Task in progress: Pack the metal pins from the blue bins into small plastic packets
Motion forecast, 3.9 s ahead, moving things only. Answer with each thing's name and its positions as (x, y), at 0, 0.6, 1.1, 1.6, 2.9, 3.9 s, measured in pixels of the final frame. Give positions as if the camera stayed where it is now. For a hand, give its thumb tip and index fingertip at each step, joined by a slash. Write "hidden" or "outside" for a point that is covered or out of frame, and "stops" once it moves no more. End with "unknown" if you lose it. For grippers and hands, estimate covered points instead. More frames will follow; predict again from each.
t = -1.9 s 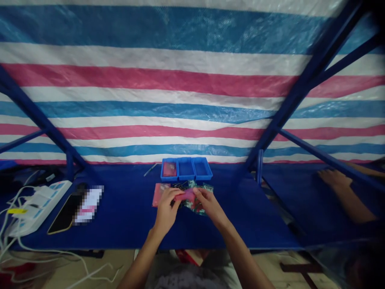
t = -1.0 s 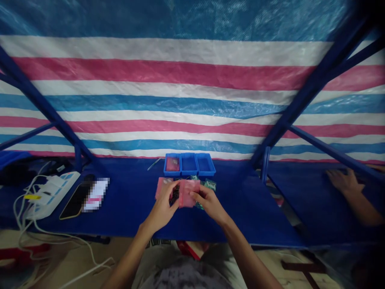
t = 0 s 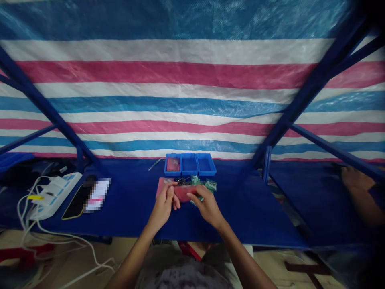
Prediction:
pink plastic packet of metal parts: (185, 193) (185, 193) (183, 187) (172, 161) stops
left hand: (175, 188)/(177, 183) (178, 193)/(183, 189) (182, 187)/(182, 187) (170, 162)/(168, 160) (174, 164)/(175, 160) (165, 187)/(163, 184)
right hand: (190, 194)/(187, 193) (190, 185)/(187, 195) (189, 185)/(189, 189) (203, 182)/(204, 178) (203, 190)/(200, 188) (197, 195)/(196, 188)

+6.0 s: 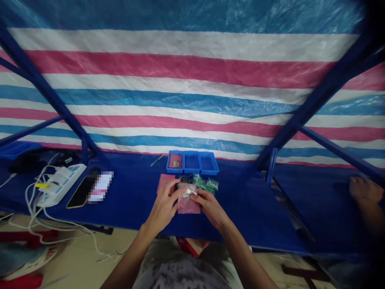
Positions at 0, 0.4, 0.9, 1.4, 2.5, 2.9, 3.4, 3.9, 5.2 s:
pink plastic packet of metal parts: (189, 198) (187, 201) (190, 201) (172, 163) (176, 161) stops
pink plastic packet of metal parts: (165, 183) (165, 183) (165, 183) (165, 183) (165, 183) (165, 183) (165, 183) (164, 185) (180, 195)
left hand: (178, 198)/(185, 188) (185, 199)/(185, 196) (181, 195)/(182, 196) (169, 161)/(168, 166) (176, 163)/(176, 162) (176, 163)/(178, 160) (173, 161)/(173, 158) (159, 183)/(157, 182) (180, 195)/(178, 201)
right hand: (190, 194)/(188, 196) (198, 200)/(195, 191) (191, 199)/(187, 195) (212, 193)/(211, 191) (219, 195)/(218, 192) (219, 195)/(217, 193) (218, 195)/(217, 194) (216, 195)/(216, 194) (197, 189)/(195, 188)

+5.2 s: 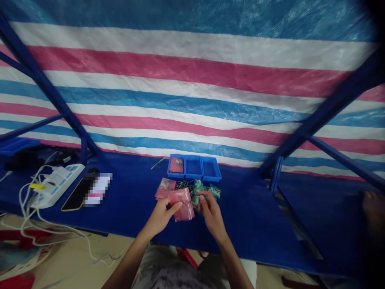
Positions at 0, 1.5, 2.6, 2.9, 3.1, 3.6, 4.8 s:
pink plastic packet of metal parts: (182, 204) (190, 210) (189, 205) (190, 201) (190, 200) (176, 161) (176, 165)
left hand: (182, 203)/(179, 209) (177, 209)/(178, 200) (184, 209)/(184, 211) (187, 206)/(186, 208) (187, 204)/(186, 207) (175, 159)/(172, 153) (178, 166)/(179, 167)
right hand: (199, 197)/(197, 196) (194, 206)/(193, 201) (190, 212)/(189, 204) (197, 204)/(195, 203) (198, 201)/(196, 201) (217, 205)/(216, 202) (218, 206)/(216, 203)

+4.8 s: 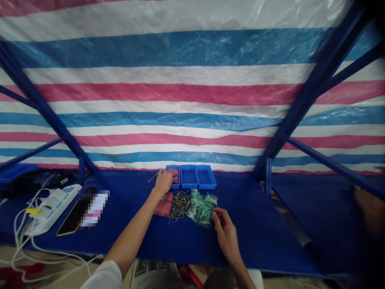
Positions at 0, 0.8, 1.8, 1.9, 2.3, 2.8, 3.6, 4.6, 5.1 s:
pink plastic packet of metal parts: (164, 204) (159, 203) (177, 214) (177, 216) (188, 208) (185, 212) (189, 215) (174, 175) (173, 175)
left hand: (174, 177)/(175, 178) (155, 198)/(153, 198) (177, 210)/(171, 197) (178, 211)/(173, 200) (175, 213)/(175, 200) (182, 207)/(179, 218) (181, 219)/(184, 217) (173, 176)/(176, 174) (170, 179)/(172, 171)
right hand: (214, 213)/(213, 211) (216, 214)/(215, 211) (191, 211)/(183, 207) (188, 217)/(181, 211) (191, 207)/(188, 207) (198, 211)/(198, 199) (195, 210)/(191, 211) (224, 212)/(221, 210) (221, 212)/(219, 212)

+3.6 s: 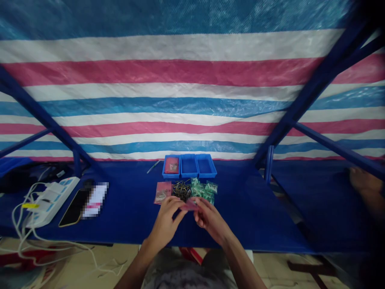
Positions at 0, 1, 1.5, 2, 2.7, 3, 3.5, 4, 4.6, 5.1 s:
pink plastic packet of metal parts: (189, 206) (173, 165) (173, 166) stops
pink plastic packet of metal parts: (163, 192) (163, 192) (163, 192) (162, 195) (175, 203) (183, 200) (188, 209) (183, 203) (184, 215) (183, 196)
left hand: (182, 209)/(185, 207) (173, 166)/(175, 164) (169, 169)/(171, 161) (160, 194)/(156, 190) (173, 200)/(168, 191) (169, 202)/(171, 196) (184, 220)/(184, 203) (180, 205)/(175, 191) (173, 213)/(181, 206) (180, 197)/(177, 183)
right hand: (196, 200)/(192, 201) (225, 200)/(222, 199) (222, 200)/(219, 200) (217, 201)/(215, 202) (186, 210)/(178, 201) (188, 200)/(187, 201) (188, 202)/(190, 201) (196, 205)/(192, 194) (184, 207)/(182, 211) (194, 205)/(184, 197)

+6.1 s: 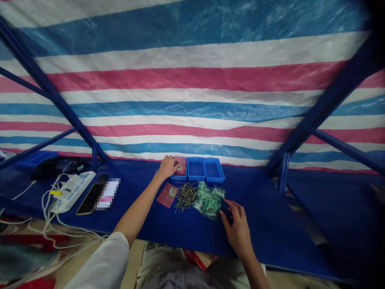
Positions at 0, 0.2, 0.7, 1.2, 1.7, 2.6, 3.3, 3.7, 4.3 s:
pink plastic packet of metal parts: (168, 195) (168, 195) (168, 195) (168, 195) (168, 195) (166, 198) (189, 211) (184, 210) (189, 207)
left hand: (180, 165)/(178, 164) (178, 164)/(178, 165) (179, 167)/(181, 164) (181, 170)/(182, 167) (165, 191)/(161, 184) (171, 195)/(168, 187) (178, 208)/(180, 194) (183, 208)/(183, 211) (177, 207)/(180, 200)
right hand: (223, 211)/(224, 200) (223, 210)/(224, 201) (223, 210)/(223, 200) (222, 210)/(223, 201) (222, 209)/(224, 200) (219, 209)/(219, 201) (191, 210)/(193, 204) (199, 202)/(194, 204) (192, 211)/(194, 202)

